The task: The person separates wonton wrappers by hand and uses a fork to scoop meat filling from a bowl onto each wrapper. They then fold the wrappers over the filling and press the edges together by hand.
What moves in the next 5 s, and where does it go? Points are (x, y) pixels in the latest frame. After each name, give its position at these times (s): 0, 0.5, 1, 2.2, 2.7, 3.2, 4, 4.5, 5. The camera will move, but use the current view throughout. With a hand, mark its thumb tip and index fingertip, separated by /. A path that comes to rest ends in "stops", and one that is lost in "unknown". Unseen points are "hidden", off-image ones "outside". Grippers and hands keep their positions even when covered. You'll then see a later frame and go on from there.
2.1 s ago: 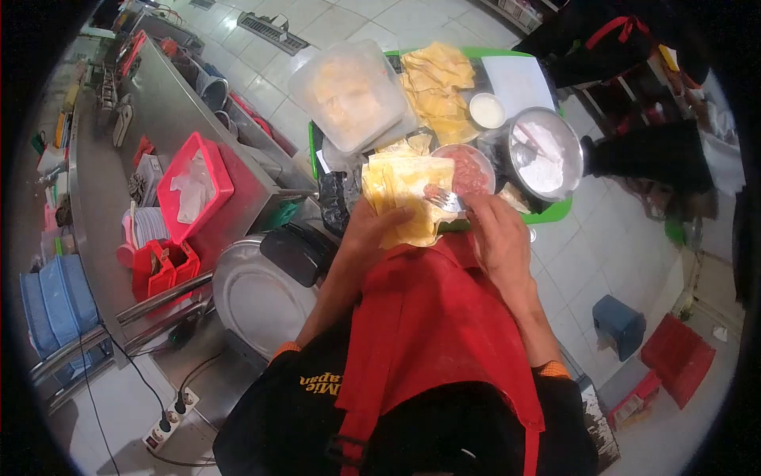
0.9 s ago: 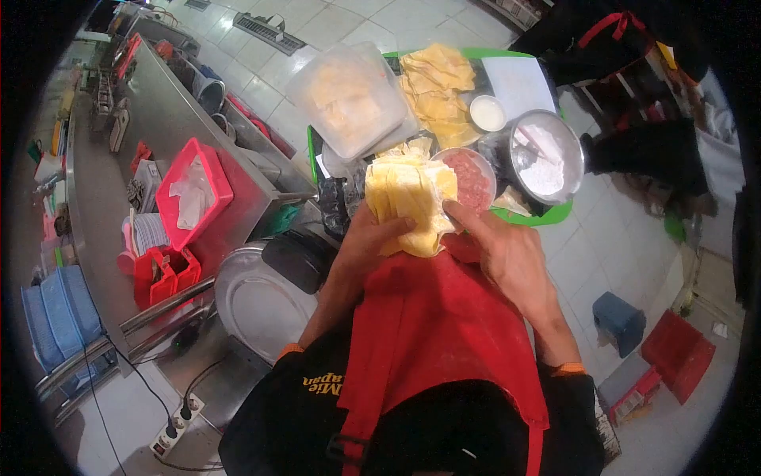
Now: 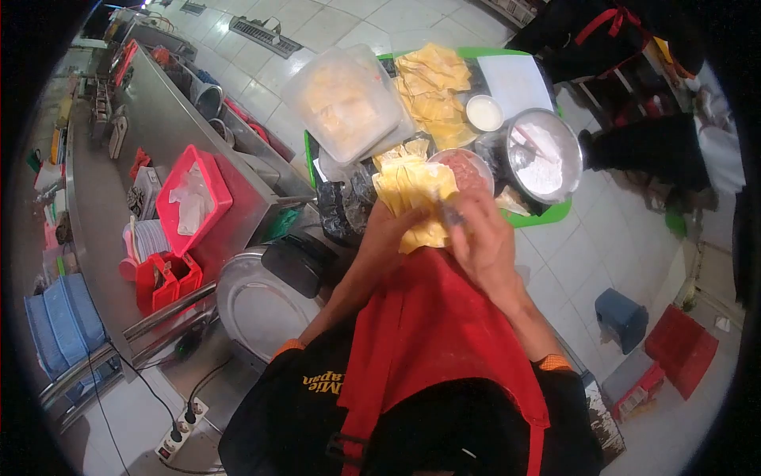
stack of yellow wonton wrappers: (414, 202) (371, 197) (376, 209) (402, 209) (407, 205) (413, 204) (417, 200) (382, 195) (382, 207)
metal fork: (452, 217) (470, 220) (453, 222) (472, 207) (454, 210) (453, 229) (458, 208) (464, 220) (457, 220)
left hand: (426, 213)/(422, 184) (364, 195)/(364, 173) (367, 204)/(369, 185) (398, 213)/(399, 184) (413, 214)/(410, 182) (424, 216)/(418, 186) (430, 210)/(427, 184) (380, 191)/(377, 171) (378, 204)/(374, 184)
right hand: (454, 220)/(460, 205) (488, 236)/(482, 217) (464, 232)/(459, 216) (478, 222)/(474, 199) (480, 221)/(473, 205) (473, 240)/(453, 205) (455, 213)/(458, 198) (485, 236)/(481, 219) (469, 232)/(463, 217)

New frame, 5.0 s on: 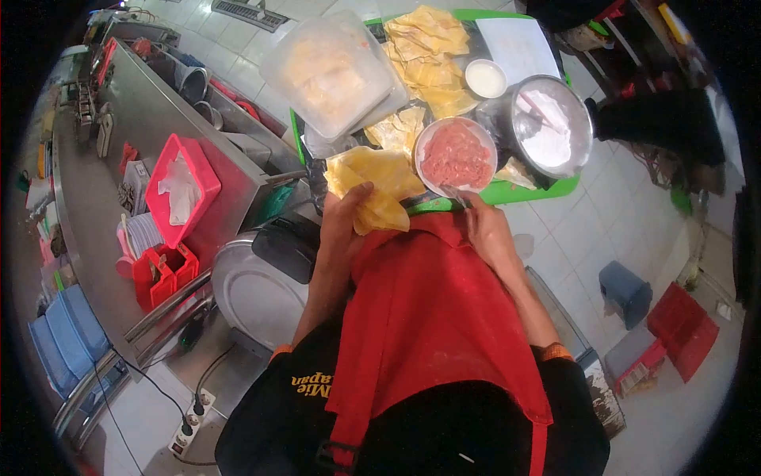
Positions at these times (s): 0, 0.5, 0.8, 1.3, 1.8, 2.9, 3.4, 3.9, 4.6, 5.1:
metal fork: (458, 196) (455, 197) (472, 203) (483, 200) (452, 198) (457, 201) (449, 191) (461, 199) (472, 205) (450, 195)
left hand: (368, 183)/(364, 160) (363, 188)/(360, 164) (362, 188)/(361, 163) (363, 181)/(363, 158) (359, 182)/(358, 159) (364, 187)/(366, 164) (366, 192)/(366, 167) (369, 192)/(369, 165) (351, 183)/(356, 162) (359, 186)/(363, 163)
right hand: (471, 209)/(464, 193) (464, 206)/(457, 190) (487, 214)/(481, 201) (503, 221)/(494, 204) (464, 210)/(457, 195) (473, 212)/(462, 198) (463, 201)/(456, 187) (471, 210)/(462, 199) (488, 224)/(482, 209) (462, 209)/(458, 195)

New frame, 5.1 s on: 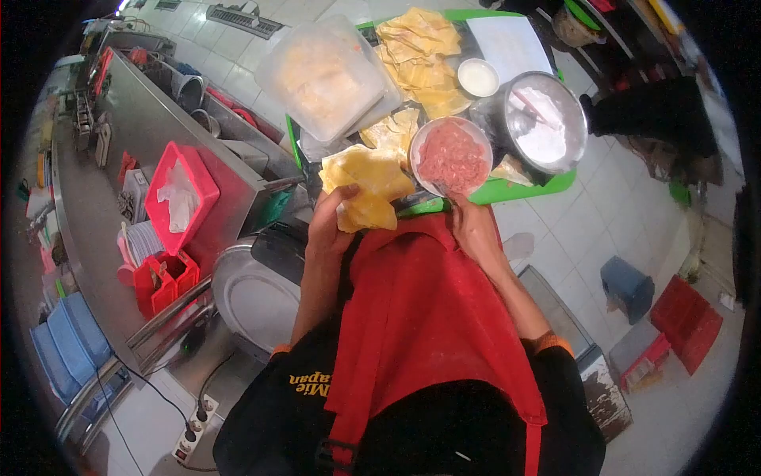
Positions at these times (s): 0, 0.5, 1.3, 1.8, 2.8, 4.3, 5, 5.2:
stack of yellow wonton wrappers: (365, 186) (362, 191) (369, 191) (366, 197) (404, 196) (425, 183) (418, 187) (418, 185)
metal fork: (446, 194) (444, 196) (446, 193) (450, 194) (461, 188) (465, 212) (448, 211) (450, 211)
left hand: (354, 187)/(359, 165) (351, 192)/(354, 169) (357, 195)/(360, 172) (357, 203)/(360, 177) (392, 212)/(397, 168) (435, 184)/(433, 166) (434, 190)/(432, 172) (432, 191)/(430, 169)
right hand: (459, 208)/(454, 194) (457, 207)/(452, 193) (457, 202)/(454, 189) (458, 207)/(453, 195) (470, 206)/(461, 195) (486, 230)/(472, 196) (451, 203)/(459, 188) (460, 193)/(466, 183)

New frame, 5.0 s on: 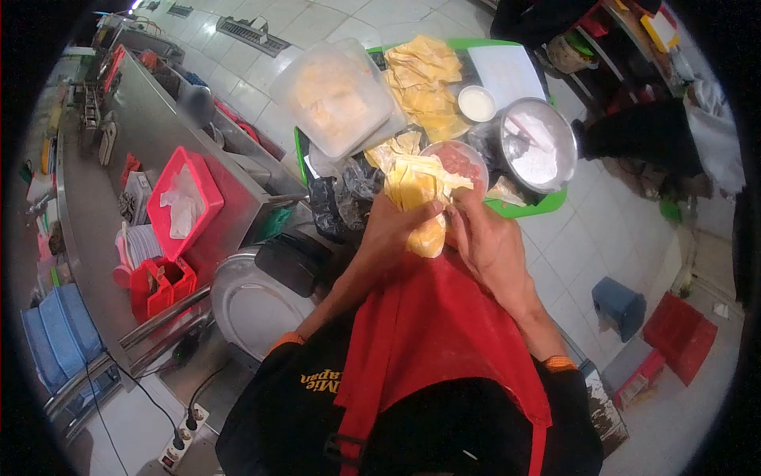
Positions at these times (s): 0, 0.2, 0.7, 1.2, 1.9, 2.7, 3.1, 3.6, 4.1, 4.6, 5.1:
stack of yellow wonton wrappers: (423, 200) (424, 198) (431, 198) (430, 195) (422, 198) (433, 183) (426, 187) (423, 187) (421, 193) (345, 193) (355, 207)
metal fork: (451, 221) (452, 222) (470, 246) (455, 212) (477, 230) (443, 226) (485, 205) (479, 228) (480, 212) (461, 211) (442, 214)
left hand: (438, 203)/(435, 187) (436, 204)/(434, 185) (450, 205)/(445, 183) (441, 205)/(435, 182) (429, 208)/(424, 180) (439, 190)/(436, 173) (433, 189)/(430, 166) (431, 194)/(429, 169) (418, 200)/(423, 171) (315, 202)/(331, 181) (331, 217)/(341, 193)
right hand: (454, 214)/(461, 200) (461, 205)/(467, 197) (475, 194)/(480, 189) (467, 220)/(464, 197) (499, 244)/(494, 215) (453, 231)/(445, 208) (482, 210)/(485, 193) (475, 229)/(474, 209) (467, 202)/(473, 178) (478, 227)/(474, 212) (448, 221)/(443, 205)

